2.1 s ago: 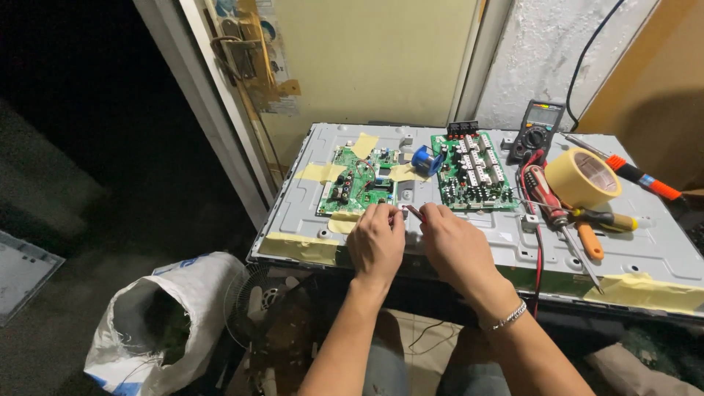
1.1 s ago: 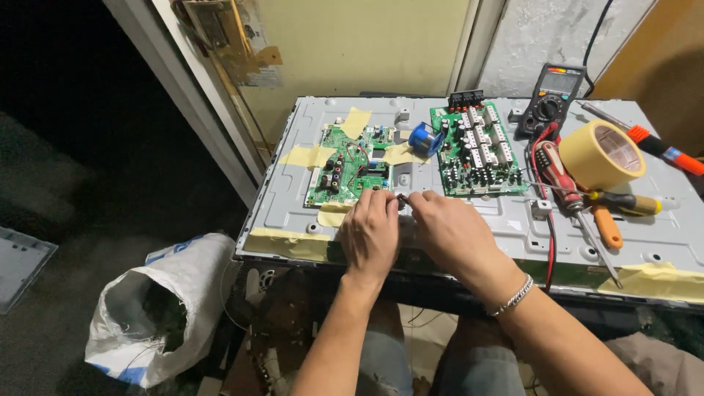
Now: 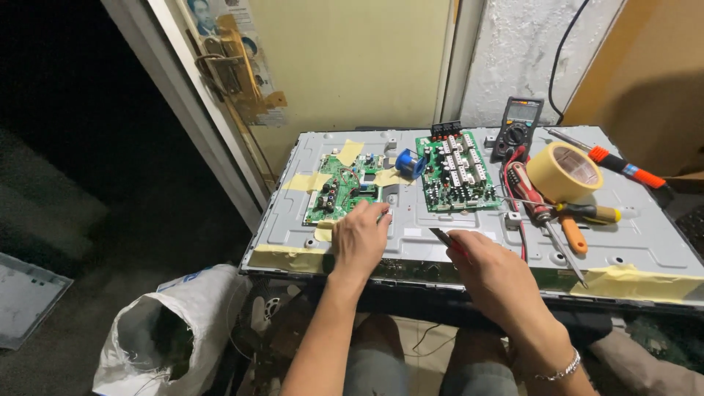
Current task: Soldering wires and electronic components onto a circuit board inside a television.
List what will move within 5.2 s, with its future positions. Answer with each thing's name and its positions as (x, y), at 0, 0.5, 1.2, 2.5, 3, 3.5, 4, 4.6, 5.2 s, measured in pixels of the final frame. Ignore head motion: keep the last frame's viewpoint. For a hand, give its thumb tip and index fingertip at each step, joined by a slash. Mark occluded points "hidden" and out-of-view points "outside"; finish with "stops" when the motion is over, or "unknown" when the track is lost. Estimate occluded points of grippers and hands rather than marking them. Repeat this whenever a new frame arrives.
red utility knife: (456, 246) (477, 245) (450, 196) (447, 226) stops
short thin red wire: hidden hidden (328, 309) (422, 271) (426, 270) (450, 263) (439, 279) (443, 268) (435, 262)
left hand: (389, 218)/(386, 205) (361, 270)/(358, 266) (318, 315)/(325, 314) (416, 277)/(421, 274) (421, 277)/(423, 277) (444, 270)/(447, 271) (431, 281)/(436, 286) (434, 272)/(439, 277) (430, 266)/(432, 275)
right hand: (451, 254)/(451, 241) (465, 255)/(463, 242) (446, 198)/(449, 201) (432, 271)/(429, 266) (435, 271)/(439, 272) (451, 259)/(461, 263) (513, 270)/(518, 288) (451, 272)/(447, 260) (442, 266)/(443, 264)

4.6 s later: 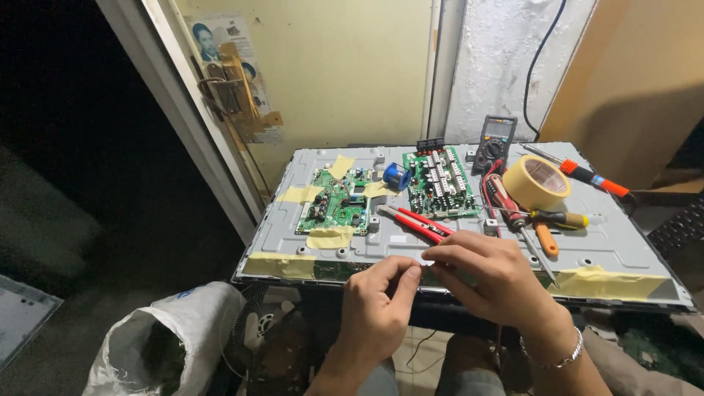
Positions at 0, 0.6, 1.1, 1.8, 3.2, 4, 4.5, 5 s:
short thin red wire: (425, 265) (418, 261) (424, 227) (416, 218) (425, 237) hidden hidden hidden
left hand: (416, 269)/(422, 274) (414, 265)/(416, 275) (419, 229)/(425, 238) (409, 217)/(421, 225) (421, 244)/(422, 233) (419, 244)/(418, 248) (422, 239)/(422, 244) (425, 240)/(425, 244)
right hand: (432, 269)/(428, 258) (423, 264)/(425, 263) (428, 228)/(443, 239) (463, 235)/(476, 249) (431, 241)/(428, 245) (432, 239)/(434, 244) (433, 236)/(439, 242) (436, 236)/(441, 243)

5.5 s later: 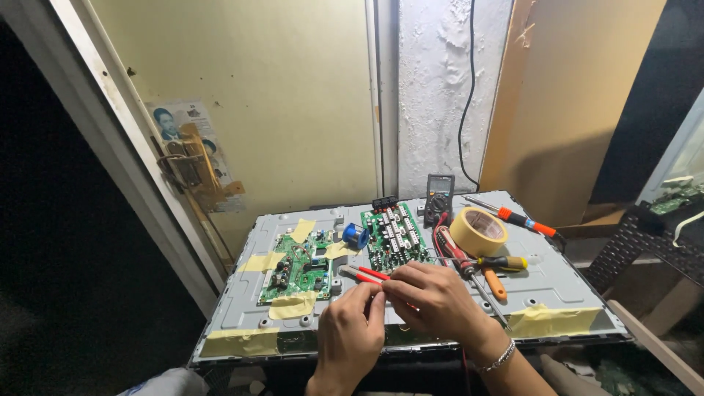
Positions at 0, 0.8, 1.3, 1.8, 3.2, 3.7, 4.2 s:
short thin red wire: hidden hidden (367, 341) (339, 359) hidden hidden hidden
orange and black soldering iron: (516, 219) (516, 219) (516, 219) (516, 219) (517, 220) (540, 198) (578, 210)
left hand: (381, 295)/(380, 302) (392, 298)/(395, 310) (352, 289)/(363, 295) (317, 328)/(326, 324) unknown
right hand: (389, 290)/(384, 289) (461, 217)/(456, 223) (394, 338)/(401, 337) (530, 236)/(514, 238) (530, 227)/(532, 223) (556, 204)/(559, 197) (603, 209)/(610, 213)

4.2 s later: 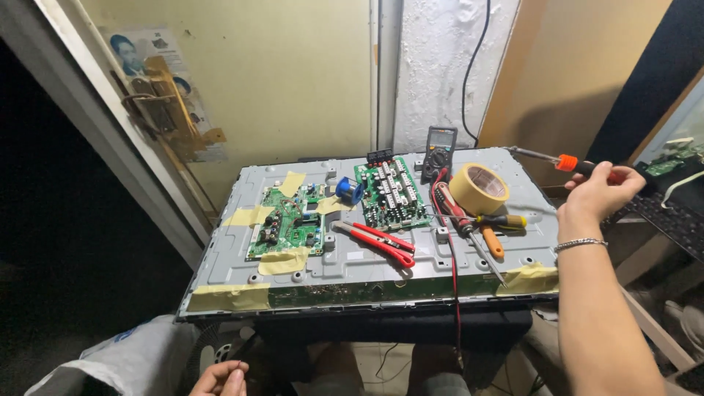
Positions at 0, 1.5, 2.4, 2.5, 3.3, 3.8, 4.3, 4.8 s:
short thin red wire: hidden hidden hidden hidden hidden hidden (439, 271) (456, 290)
orange and black soldering iron: (583, 167) (595, 167) (477, 195) (474, 192) (468, 200) (542, 184) (564, 195) (563, 211)
blue solder spool: (349, 190) (363, 182) (433, 221) (431, 219) (429, 228) stops
right hand: (607, 167)/(614, 171) (631, 166)/(597, 163) (454, 213)/(453, 189) (451, 213)/(450, 188) (448, 223)/(446, 189) (547, 191)/(527, 179) (577, 201)/(560, 197) (577, 208)/(560, 221)

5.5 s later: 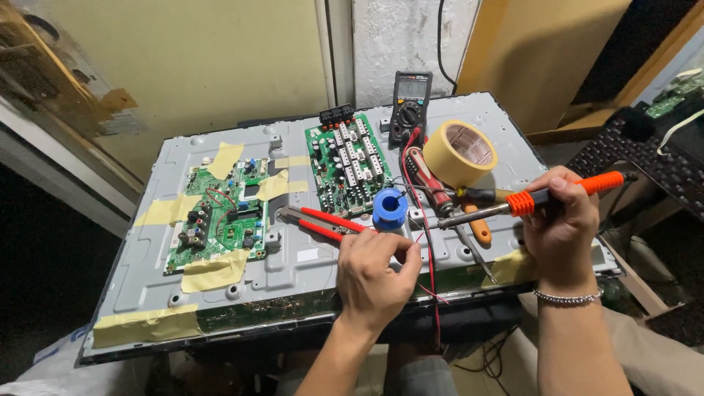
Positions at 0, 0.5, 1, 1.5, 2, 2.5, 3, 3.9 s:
short thin red wire: (421, 287) (421, 287) (422, 287) (422, 288) (420, 287) (419, 283) (419, 283) (411, 248)
orange and black soldering iron: (540, 198) (538, 199) (538, 198) (536, 200) (537, 200) (534, 200) (536, 200) (560, 187)
left hand: (413, 245)/(410, 256) (412, 245)/(408, 256) (412, 245)/(408, 257) (412, 245)/(408, 257) (412, 244)/(406, 256) (410, 242)/(406, 254) (410, 242)/(405, 253) (393, 214)/(388, 216)
right hand: (555, 182)/(534, 197) (552, 182)/(529, 198) (553, 184)/(531, 197) (534, 191)/(543, 188) (548, 186)/(534, 202) (542, 189)/(539, 197) (548, 185)/(530, 200) (598, 177)/(550, 178)

